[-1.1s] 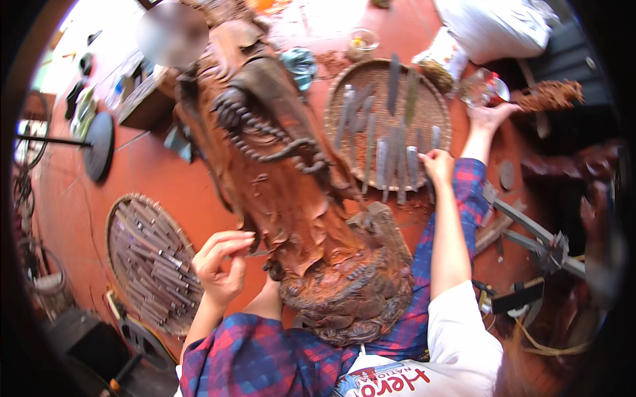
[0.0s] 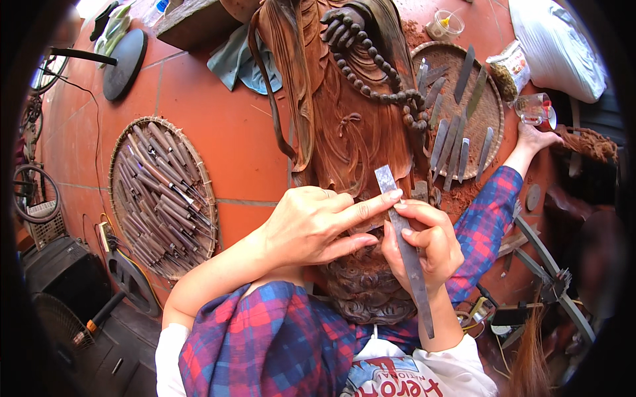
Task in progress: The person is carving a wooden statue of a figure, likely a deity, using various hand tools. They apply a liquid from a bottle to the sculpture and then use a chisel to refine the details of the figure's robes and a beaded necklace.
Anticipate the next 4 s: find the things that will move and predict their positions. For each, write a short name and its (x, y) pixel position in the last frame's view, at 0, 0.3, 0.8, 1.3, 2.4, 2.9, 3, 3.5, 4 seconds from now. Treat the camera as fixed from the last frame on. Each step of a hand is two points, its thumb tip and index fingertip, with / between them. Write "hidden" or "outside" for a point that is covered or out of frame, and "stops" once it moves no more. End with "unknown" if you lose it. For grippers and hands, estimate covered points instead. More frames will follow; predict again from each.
flat steel chisel blade: (408, 250) (396, 252) (400, 250) (409, 255) (428, 259) (424, 261) (423, 252) (420, 269) (413, 265)
left hand: (366, 241)/(396, 191) (360, 241)/(388, 191) (361, 241)/(388, 191) (358, 245)/(389, 195) (360, 253)/(395, 213) (360, 261)/(394, 220) (360, 253)/(393, 205) (355, 259)/(390, 216) (352, 261)/(389, 216)
right hand: (383, 223)/(410, 233) (379, 225)/(391, 232) (380, 223)/(395, 230) (380, 228)/(395, 235) (395, 233)/(410, 238) (396, 238)/(409, 242) (390, 224)/(407, 228) (390, 235)/(408, 249) (387, 238)/(401, 247)

